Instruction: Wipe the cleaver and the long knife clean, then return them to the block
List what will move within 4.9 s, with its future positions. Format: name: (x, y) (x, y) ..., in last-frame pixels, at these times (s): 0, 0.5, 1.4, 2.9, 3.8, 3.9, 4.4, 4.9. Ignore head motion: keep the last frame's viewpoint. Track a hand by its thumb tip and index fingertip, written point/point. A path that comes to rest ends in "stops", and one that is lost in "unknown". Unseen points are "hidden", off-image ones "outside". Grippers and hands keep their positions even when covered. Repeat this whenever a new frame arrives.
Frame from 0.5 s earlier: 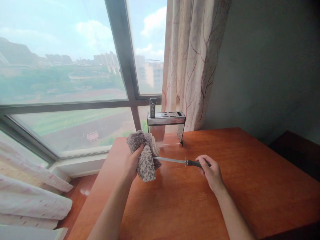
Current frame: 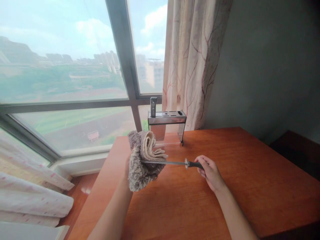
fluffy gray-brown cloth: (146, 153) (148, 154) (158, 153) (150, 150) (158, 154) stops
honing steel with black handle: (176, 163) (175, 160) (172, 155) (169, 157) (163, 153) (163, 153) (161, 153) (160, 152)
right hand: (199, 158)/(196, 163) (200, 158)/(198, 163) (197, 160)/(192, 163) (192, 163)/(186, 163) (186, 155)/(180, 160) (184, 154)/(178, 160) (175, 164)/(170, 157) (179, 156)/(174, 164)

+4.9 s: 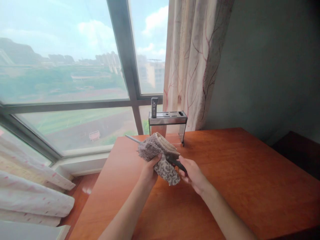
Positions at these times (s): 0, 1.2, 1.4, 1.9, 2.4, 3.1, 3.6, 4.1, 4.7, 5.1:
fluffy gray-brown cloth: (160, 155) (144, 152) (139, 151) (147, 152) (136, 151) (149, 152) (177, 151) (188, 149) (184, 158) (193, 155)
honing steel with black handle: (161, 153) (164, 163) (162, 162) (169, 162) (158, 156) (168, 158) (200, 148) (204, 134) (194, 136) (205, 134)
left hand: (161, 155)/(160, 151) (139, 147)/(141, 144) (133, 147)/(136, 141) (138, 149)/(142, 142) (129, 147)/(131, 141) (144, 149)/(147, 144) (173, 159)/(174, 155) (177, 169)/(177, 169) (184, 181)/(181, 184) (181, 181)/(183, 183)
right hand: (180, 157)/(175, 164) (179, 166)/(177, 175) (182, 167)/(178, 165) (150, 183)/(154, 165) (189, 160)/(184, 158) (155, 179)/(154, 170) (179, 155)/(181, 147) (193, 144)/(192, 139) (188, 151)/(187, 148) (200, 145)/(196, 143)

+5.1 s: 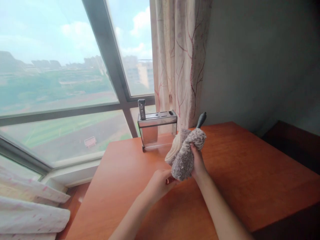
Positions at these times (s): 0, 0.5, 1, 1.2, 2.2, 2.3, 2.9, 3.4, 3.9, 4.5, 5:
fluffy gray-brown cloth: (185, 154) (178, 157) (181, 153) (181, 158) (196, 147) (196, 148) (191, 150) (192, 147) (190, 150) stops
honing steel with black handle: (195, 132) (189, 134) (189, 134) (178, 146) (182, 153) (182, 154) (179, 151) (179, 155) stops
left hand: (175, 182)/(176, 183) (177, 175)/(178, 179) (169, 176)/(171, 183) (163, 171)/(167, 173) (159, 173)/(162, 176) (159, 172)/(160, 176) (160, 166)/(161, 171) (164, 172)/(162, 176) (164, 174)/(163, 182) (162, 169)/(161, 173) (164, 171)/(164, 171)
right hand: (191, 143)/(187, 141) (180, 151)/(179, 148) (187, 146)/(183, 145) (187, 150)/(184, 149) (209, 144)/(200, 139) (208, 144)/(200, 140) (202, 144)/(190, 141) (202, 144)/(193, 140) (197, 145)/(191, 141) stops

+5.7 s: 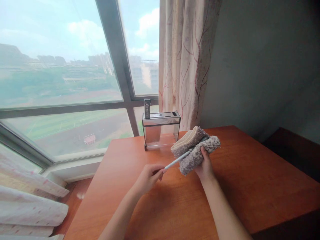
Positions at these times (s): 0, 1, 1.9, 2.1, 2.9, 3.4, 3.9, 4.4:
fluffy gray-brown cloth: (195, 150) (200, 149) (197, 151) (198, 151) (197, 149) (199, 148) stops
left hand: (166, 170)/(166, 177) (164, 168)/(165, 173) (164, 169)/(165, 169) (166, 170)/(167, 172) (164, 168)/(163, 170) (163, 167)/(163, 170) (163, 166)/(163, 173) (161, 166)/(161, 169)
right hand: (201, 147)/(197, 142) (208, 145)/(199, 140) (204, 145)/(197, 141) (204, 145)/(197, 141) (208, 145)/(199, 140) (213, 144)/(199, 139) stops

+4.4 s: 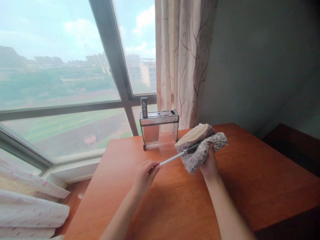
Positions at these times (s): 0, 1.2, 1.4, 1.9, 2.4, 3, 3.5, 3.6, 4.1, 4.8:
fluffy gray-brown cloth: (200, 147) (197, 147) (197, 147) (198, 148) (197, 148) (197, 148) (196, 148) (196, 148) (193, 150) (194, 150)
left hand: (160, 166)/(160, 168) (161, 167)/(160, 169) (159, 166)/(157, 167) (160, 166)/(158, 174) (160, 166)/(158, 170) (164, 167)/(165, 175) (165, 169)/(163, 172) (165, 169)/(163, 172) (165, 168)/(167, 177) (165, 169)/(164, 172)
right hand: (211, 143)/(200, 138) (207, 143)/(197, 137) (207, 143)/(197, 137) (208, 142)/(197, 137) (208, 143)/(196, 138) (209, 146)/(196, 140) (206, 145)/(196, 139) (206, 145)/(196, 139) (203, 148)/(193, 141) (201, 148)/(197, 141)

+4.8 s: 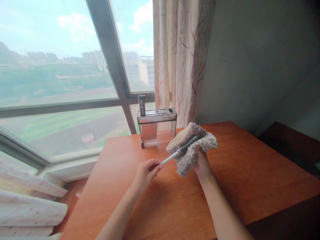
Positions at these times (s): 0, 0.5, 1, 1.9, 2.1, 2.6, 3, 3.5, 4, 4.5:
fluffy gray-brown cloth: (191, 148) (190, 149) (190, 148) (189, 148) (184, 152) (183, 150) (185, 153) (183, 150) (184, 152) (183, 153)
honing steel with black handle: (174, 155) (176, 157) (175, 156) (175, 157) (176, 160) (173, 158) (176, 161) (171, 160) (176, 156) (177, 158)
left hand: (163, 167)/(161, 170) (164, 168)/(165, 175) (164, 168)/(163, 170) (164, 167)/(165, 172) (166, 168)/(168, 176) (166, 167)/(165, 170) (168, 169)/(172, 181) (169, 169)/(168, 171) (168, 167)/(168, 175) (169, 167)/(171, 174)
right hand: (198, 146)/(194, 139) (200, 146)/(193, 139) (199, 146)/(194, 140) (198, 147)/(192, 140) (194, 152)/(186, 143) (192, 145)/(185, 141) (194, 148)/(185, 144) (191, 146)/(184, 142) (193, 147)/(186, 141) (193, 147)/(186, 143)

